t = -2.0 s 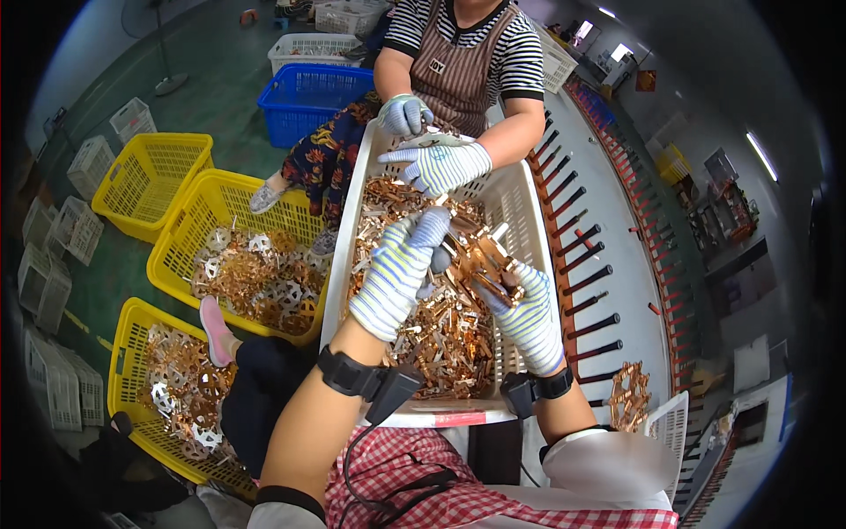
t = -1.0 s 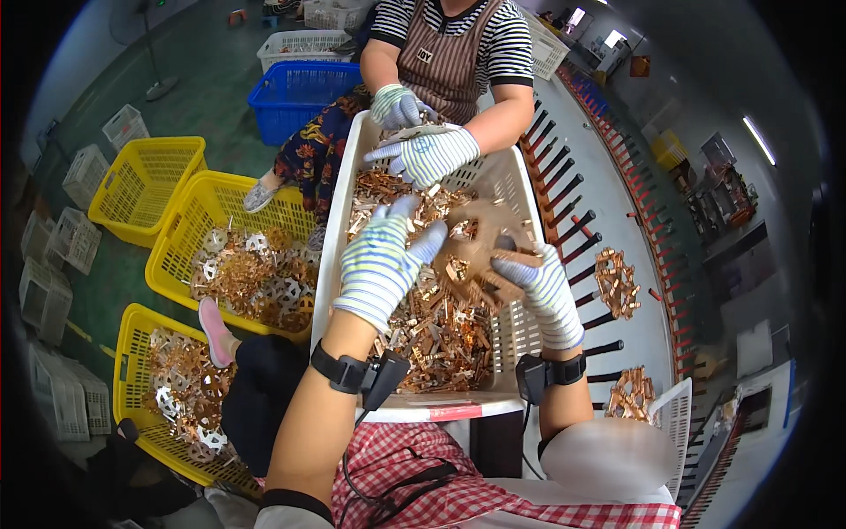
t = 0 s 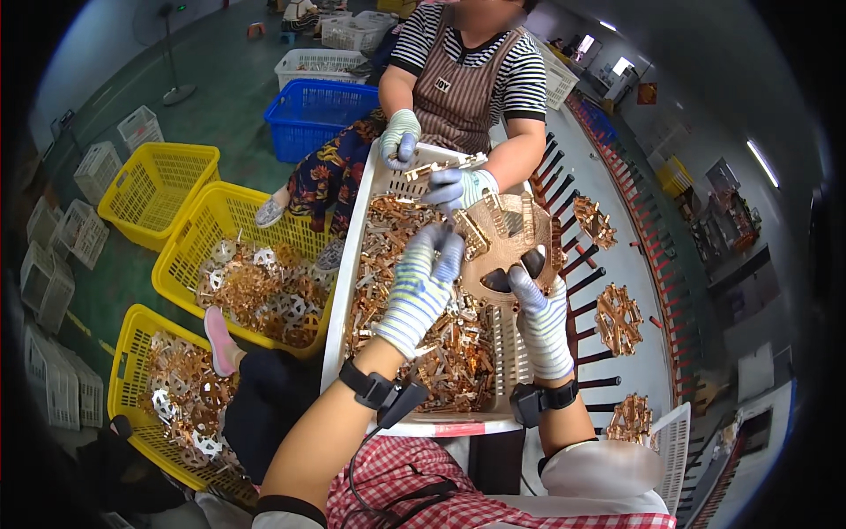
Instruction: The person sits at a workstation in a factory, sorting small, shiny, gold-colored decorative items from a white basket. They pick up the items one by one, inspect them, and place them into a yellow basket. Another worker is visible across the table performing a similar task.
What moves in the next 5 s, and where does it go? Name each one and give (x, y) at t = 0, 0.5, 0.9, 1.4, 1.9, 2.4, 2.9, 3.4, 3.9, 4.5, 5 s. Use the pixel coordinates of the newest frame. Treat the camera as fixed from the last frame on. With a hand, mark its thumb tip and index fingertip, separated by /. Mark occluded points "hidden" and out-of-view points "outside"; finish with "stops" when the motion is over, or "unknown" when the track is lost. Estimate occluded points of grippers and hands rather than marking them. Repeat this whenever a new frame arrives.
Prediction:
round copper-colored plastic frame with tabs: (505, 246) (504, 262) (531, 245) (499, 271) (509, 256) (501, 274) (482, 270) (482, 277) (488, 282) (516, 283) (251, 308)
round copper-colored plastic frame with tabs: hidden hidden hidden hidden hidden hidden hidden hidden (636, 449) (636, 449) (619, 363)
left hand: (455, 234)/(446, 229) (453, 245)/(444, 251) (460, 260)/(450, 263) (451, 247)/(439, 244) (465, 247)/(454, 251) (460, 244)/(434, 242) (467, 239)/(466, 251) (477, 259)/(468, 268) (473, 272)/(448, 252) (462, 276)/(460, 281) (214, 347)/(223, 345)
right hand: (517, 269)/(517, 245) (504, 289)/(508, 273) (534, 267)/(532, 264) (496, 295)/(504, 269) (513, 277)/(514, 273) (489, 291)/(494, 275) (481, 295)/(486, 260) (478, 298)/(479, 275) (481, 295)/(482, 283) (566, 302)/(527, 286) (626, 373)/(618, 353)

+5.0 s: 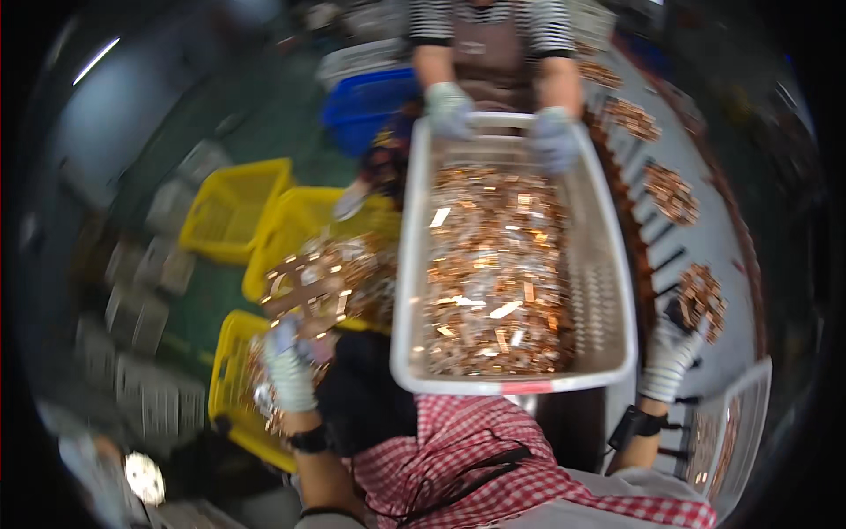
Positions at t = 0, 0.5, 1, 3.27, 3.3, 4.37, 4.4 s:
round copper-colored plastic frame with tabs: (317, 284) (262, 367) hidden hidden hidden hidden hidden
round copper-colored plastic frame with tabs: (699, 302) (638, 185) (552, 157) (507, 202) (506, 201) (518, 256) (516, 266)
left hand: (284, 324)/(295, 322) (246, 378)/(258, 373) (436, 173)/(452, 163) (492, 180)/(487, 193) (491, 179)/(490, 192) (530, 222)/(530, 186) (532, 232)/(533, 199)
right hand: (707, 312)/(698, 290) (646, 243)/(656, 216) (589, 189)/(561, 179) (530, 241)/(534, 229) (530, 240)/(533, 227) (540, 263)/(531, 260) (539, 264)/(532, 262)

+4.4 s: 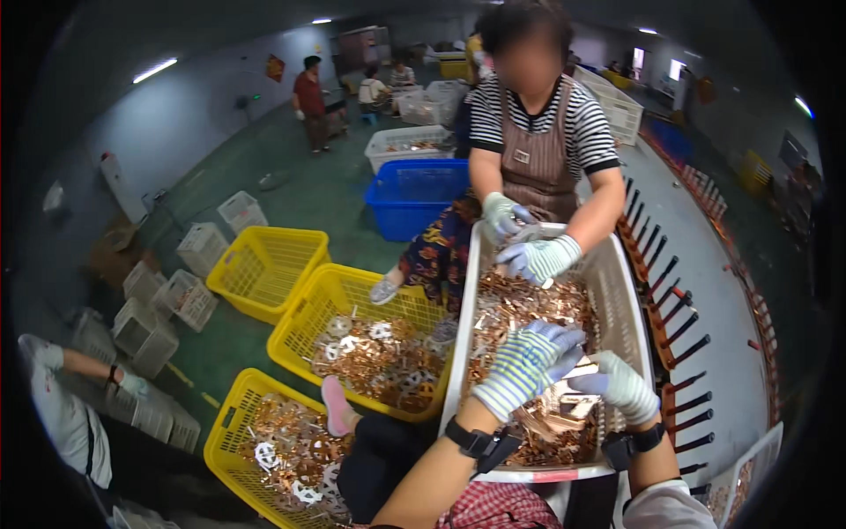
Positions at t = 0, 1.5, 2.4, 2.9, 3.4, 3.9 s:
round copper-colored plastic frame with tabs: (560, 391) (572, 347) (595, 297) (570, 326) (576, 323) (569, 344)
left hand: (573, 359)/(577, 331) (542, 327)/(543, 335) (565, 338)/(565, 341) (526, 316)/(528, 324) (538, 321)/(541, 332) (533, 315)/(536, 322)
right hand: (575, 385)/(568, 381) (580, 364)/(579, 328) (594, 343)/(588, 321) (581, 356)/(575, 349) (586, 354)/(592, 337) (576, 363)/(578, 340)

